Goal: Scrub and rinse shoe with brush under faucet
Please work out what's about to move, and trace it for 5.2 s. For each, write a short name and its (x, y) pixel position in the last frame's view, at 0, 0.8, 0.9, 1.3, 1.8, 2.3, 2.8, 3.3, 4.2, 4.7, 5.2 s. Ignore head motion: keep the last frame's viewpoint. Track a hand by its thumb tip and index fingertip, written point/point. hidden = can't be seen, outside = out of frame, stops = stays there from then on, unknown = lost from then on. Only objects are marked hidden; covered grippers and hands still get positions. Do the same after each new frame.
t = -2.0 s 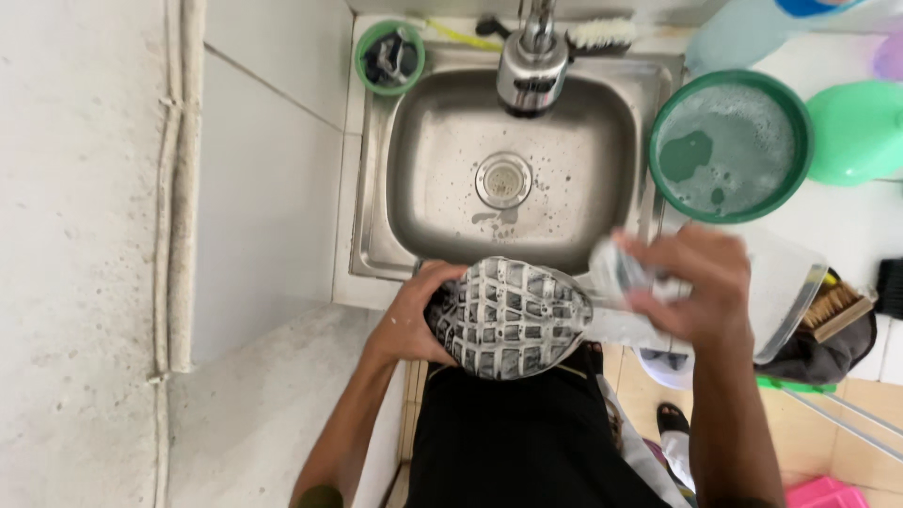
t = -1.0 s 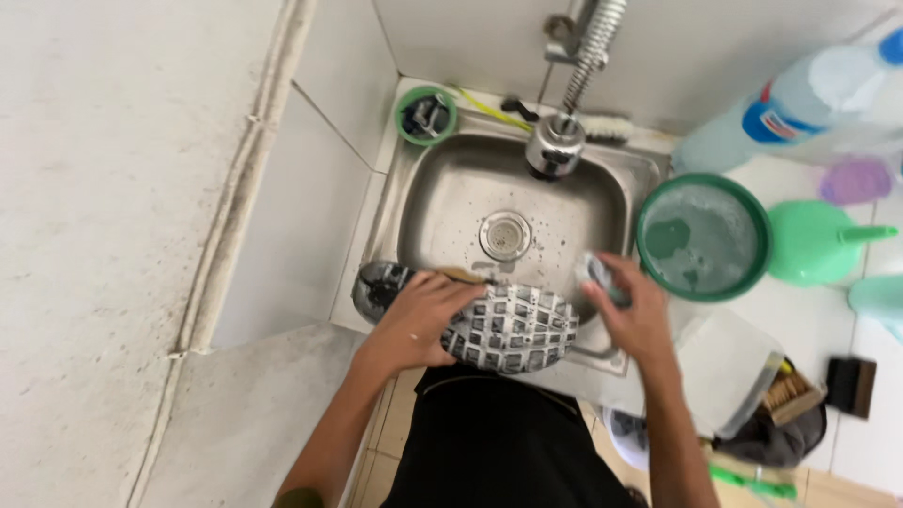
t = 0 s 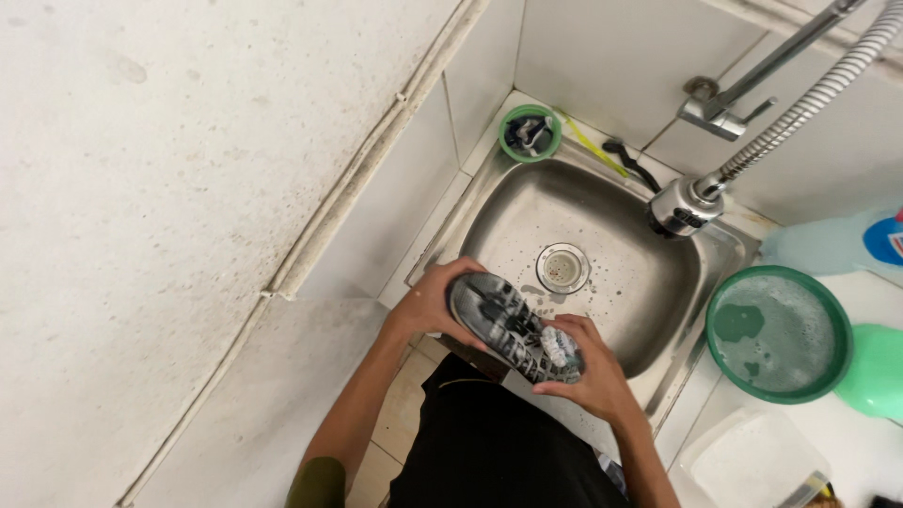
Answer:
tan sneaker with black treaded sole: (516, 329) (554, 320) (556, 324) (564, 321) (567, 324) (567, 332) (559, 316) (563, 293) (569, 305) (574, 322) (577, 329)
teal long-handled brush: (581, 370) (616, 351) (631, 348) (654, 359) (664, 349) (666, 314) (590, 333) (601, 338) (634, 353) stops
black narrow brush: (635, 167) (635, 167) (635, 167) (635, 167) (635, 167) (635, 167) (635, 167) (635, 167) (604, 258) (641, 292) (697, 328)
left hand: (481, 347)/(490, 284) (538, 356)/(575, 283) (542, 362)/(580, 291) (548, 370)/(584, 297) (548, 373)/(576, 299) (541, 363)/(581, 294) (560, 348)/(586, 288) (572, 308)/(576, 289) (572, 321)/(590, 295) (584, 356)/(598, 306) (571, 362)/(604, 303)
right hand: (530, 391)/(543, 322) (561, 356)/(569, 346) (573, 336)/(586, 326) (566, 361)/(575, 338) (559, 350)/(570, 326) (604, 288)/(618, 276) (581, 327)/(594, 305) (620, 197)/(631, 160) (613, 230)/(606, 228) (635, 279)/(634, 269) (678, 328)/(687, 320)

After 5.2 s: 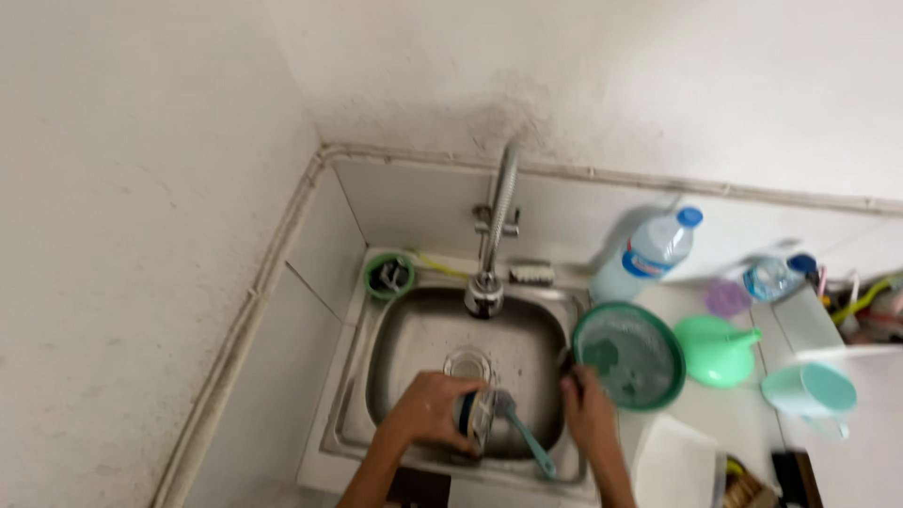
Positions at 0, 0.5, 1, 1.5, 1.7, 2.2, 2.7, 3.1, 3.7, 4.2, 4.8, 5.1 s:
tan sneaker with black treaded sole: (476, 419) (481, 404) (466, 402) (463, 413) (458, 415) (448, 411) (442, 397) (447, 402) (437, 399) (429, 402) (442, 398) (438, 411)
black narrow brush: (573, 375) (616, 388) (515, 397) (505, 395) (503, 405) (489, 411) (483, 401) (497, 370) (495, 388) (467, 390) (476, 425) (479, 413)
left hand: (480, 452)/(489, 387) (476, 443)/(485, 374) (460, 435)/(473, 375) (453, 437)/(472, 386) (453, 439)/(470, 385) (435, 434)/(455, 386) (429, 427)/(448, 379) (428, 425)/(451, 377) (421, 431)/(427, 377) (426, 438)/(430, 384) (426, 430)/(427, 376) (431, 444)/(434, 388)
right hand: (564, 382)/(569, 372) (608, 386)/(611, 385) (499, 371)/(504, 388) (486, 385)/(494, 410) (490, 402)/(494, 415) (476, 381)/(482, 395) (484, 382)/(485, 406) (486, 368)/(489, 389) (496, 372)/(488, 383) (457, 393)/(450, 378) (456, 419)/(453, 403) (463, 407)/(460, 393)

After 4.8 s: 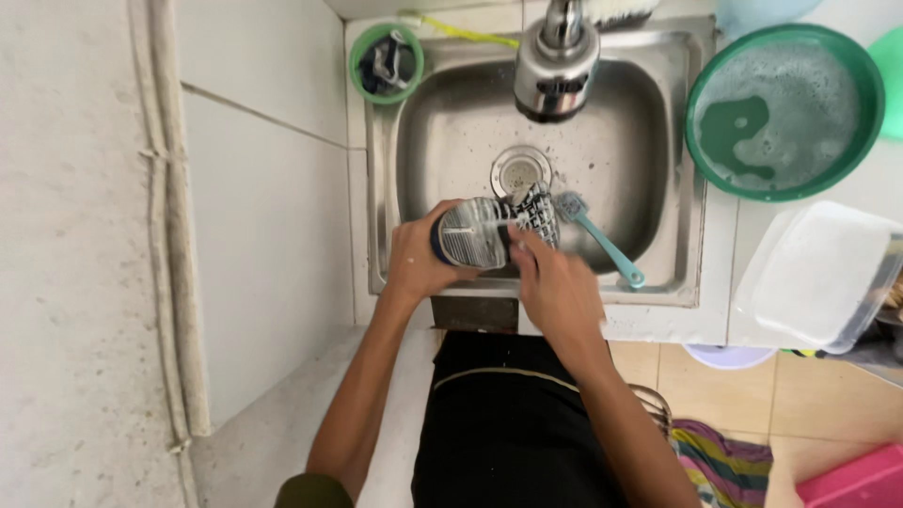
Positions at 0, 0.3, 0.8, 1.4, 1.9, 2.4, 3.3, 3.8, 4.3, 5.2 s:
tan sneaker with black treaded sole: (494, 231) (491, 247) (491, 242) (494, 242) (488, 252) stops
black narrow brush: (547, 272) (548, 250) (543, 251) (524, 349) (546, 305) (562, 283) (550, 299) (562, 267) (561, 296) (561, 252)
left hand: (479, 272)/(469, 207) (489, 284)/(480, 219) (484, 288)/(473, 224) (475, 285)/(464, 221) (471, 292)/(468, 232) (473, 286)/(459, 226) (479, 292)/(465, 230) (485, 293)/(467, 230) (487, 296)/(470, 232) (480, 287)/(459, 223)
right hand: (516, 256)/(508, 233) (523, 237)/(516, 217) (516, 242)/(508, 223) (505, 320)/(498, 314) (522, 281)/(513, 261) (518, 263)/(509, 244) (526, 267)/(523, 251) (534, 251)/(529, 239) (532, 268)/(527, 249) (536, 240)/(532, 225)

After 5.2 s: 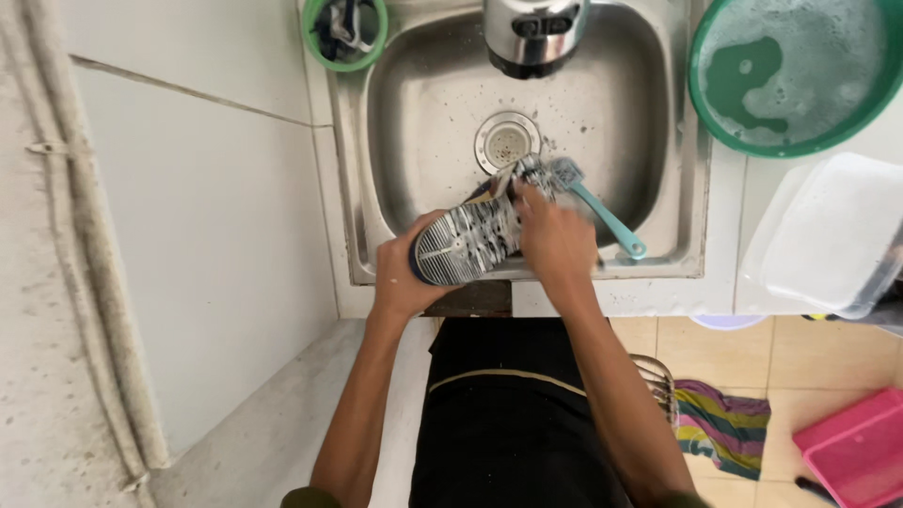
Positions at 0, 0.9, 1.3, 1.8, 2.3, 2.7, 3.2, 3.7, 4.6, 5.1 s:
tan sneaker with black treaded sole: (480, 233) (477, 232) (475, 223) (482, 219) (479, 230) (476, 225) (479, 223) (467, 231) (468, 237) (446, 252)
black narrow brush: (553, 229) (554, 217) (558, 271) (552, 242) (605, 240) (554, 266) (576, 253) (567, 208) (592, 207) (571, 259)
left hand: (467, 274)/(440, 205) (474, 275)/(452, 208) (469, 275)/(443, 206) (473, 270)/(444, 201) (467, 288)/(438, 208) (469, 273)/(439, 213) (468, 276)/(441, 212) (453, 279)/(434, 207) (438, 282)/(416, 217) (420, 308)/(399, 245)
right hand: (526, 218)/(520, 201) (520, 210)/(516, 196) (521, 244)/(519, 229) (521, 226)/(516, 205) (579, 215)/(576, 188) (525, 242)/(515, 221) (540, 240)/(530, 224) (533, 192)/(527, 170) (549, 193)/(544, 172) (534, 253)/(524, 240)

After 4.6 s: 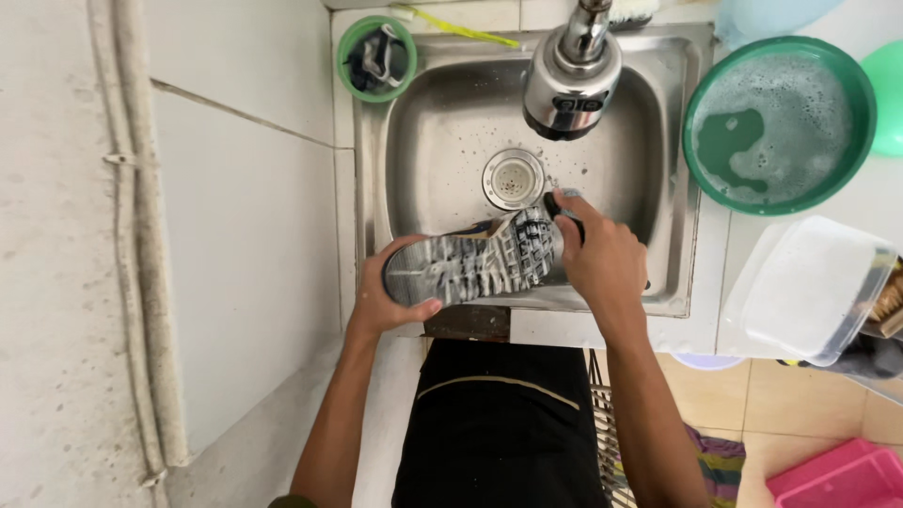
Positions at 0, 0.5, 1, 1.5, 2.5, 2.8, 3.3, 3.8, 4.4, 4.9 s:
tan sneaker with black treaded sole: (476, 260) (453, 272) (449, 281) (453, 283) (458, 292) (453, 314) (457, 324) stops
black narrow brush: (591, 241) (568, 288) (544, 249) (564, 313) (586, 267) (572, 302) (594, 314) (579, 283) (592, 312) (579, 258)
left hand: (444, 299)/(428, 236) (424, 323)/(409, 261) (425, 330)/(408, 264) (424, 319)/(402, 263) (427, 345)/(398, 283) (422, 384)/(398, 312) (429, 396)/(405, 322) (431, 393)/(403, 320) (430, 400)/(401, 328) (429, 400)/(399, 330)
right hand: (553, 225)/(549, 205) (535, 279)/(525, 266) (521, 242)/(514, 225) (539, 290)/(530, 268) (547, 252)/(543, 235) (539, 294)/(530, 274) (557, 303)/(546, 285) (548, 274)/(541, 258) (559, 296)/(551, 284) (544, 256)/(539, 243)

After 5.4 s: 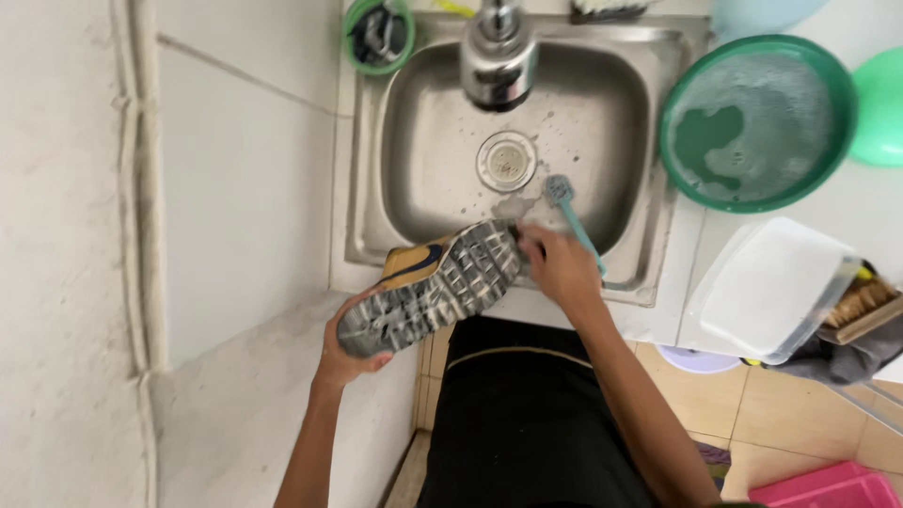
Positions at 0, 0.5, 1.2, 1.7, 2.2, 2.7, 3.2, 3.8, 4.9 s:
tan sneaker with black treaded sole: (432, 289) (433, 283) (478, 253) (454, 268) (474, 274) (450, 270) (406, 272) (388, 263) (406, 256)
black narrow brush: (553, 258) (571, 245) (586, 193) (614, 223) (674, 238) (703, 179) (555, 244) (499, 274) (479, 237)
left hand: (396, 357)/(375, 291) (397, 357)/(377, 290) (432, 316)/(425, 279) (514, 285)/(490, 243) (541, 293)/(516, 265) (511, 287)/(488, 263) (394, 246)/(367, 217) (365, 229)/(362, 221) (372, 221)/(365, 208)
right hand: (524, 243)/(520, 231) (540, 241)/(534, 230) (522, 255)/(542, 197) (593, 228)/(585, 248) (624, 226)/(625, 263) (639, 159)/(641, 197) (536, 220)/(527, 194) (467, 246)/(449, 236) (452, 214)/(423, 193)

